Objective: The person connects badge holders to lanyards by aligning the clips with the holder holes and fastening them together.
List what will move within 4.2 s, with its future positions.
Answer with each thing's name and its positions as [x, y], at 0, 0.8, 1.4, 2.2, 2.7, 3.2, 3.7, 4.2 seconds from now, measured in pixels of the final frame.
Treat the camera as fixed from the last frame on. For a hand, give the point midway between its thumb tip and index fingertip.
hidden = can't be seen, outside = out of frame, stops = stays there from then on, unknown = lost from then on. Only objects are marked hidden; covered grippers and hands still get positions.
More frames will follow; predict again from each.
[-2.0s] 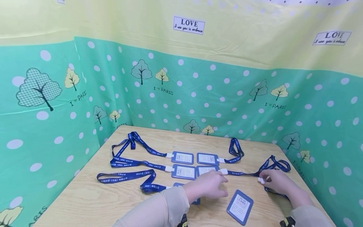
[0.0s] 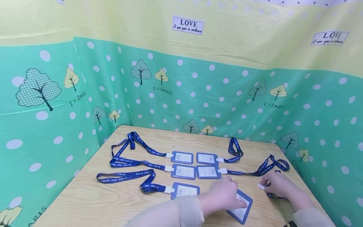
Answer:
blue badge holder with white card: [241, 207] [243, 207] [243, 207] [242, 203] [239, 198] [236, 196] [232, 194] [228, 192]
left hand: [242, 200] [242, 211] [242, 212] [239, 211] [231, 207] [226, 202] [222, 199] [218, 197]

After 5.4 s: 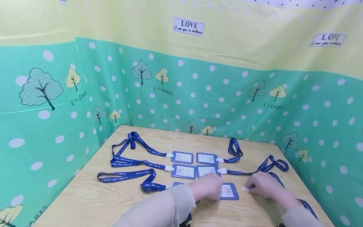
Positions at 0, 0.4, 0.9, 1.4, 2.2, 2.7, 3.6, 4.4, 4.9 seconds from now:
blue lanyard with white clip: [246, 189] [244, 189] [242, 189] [241, 190] [239, 191] stops
right hand: [247, 193] [244, 193] [242, 193] [241, 195] [239, 195] stops

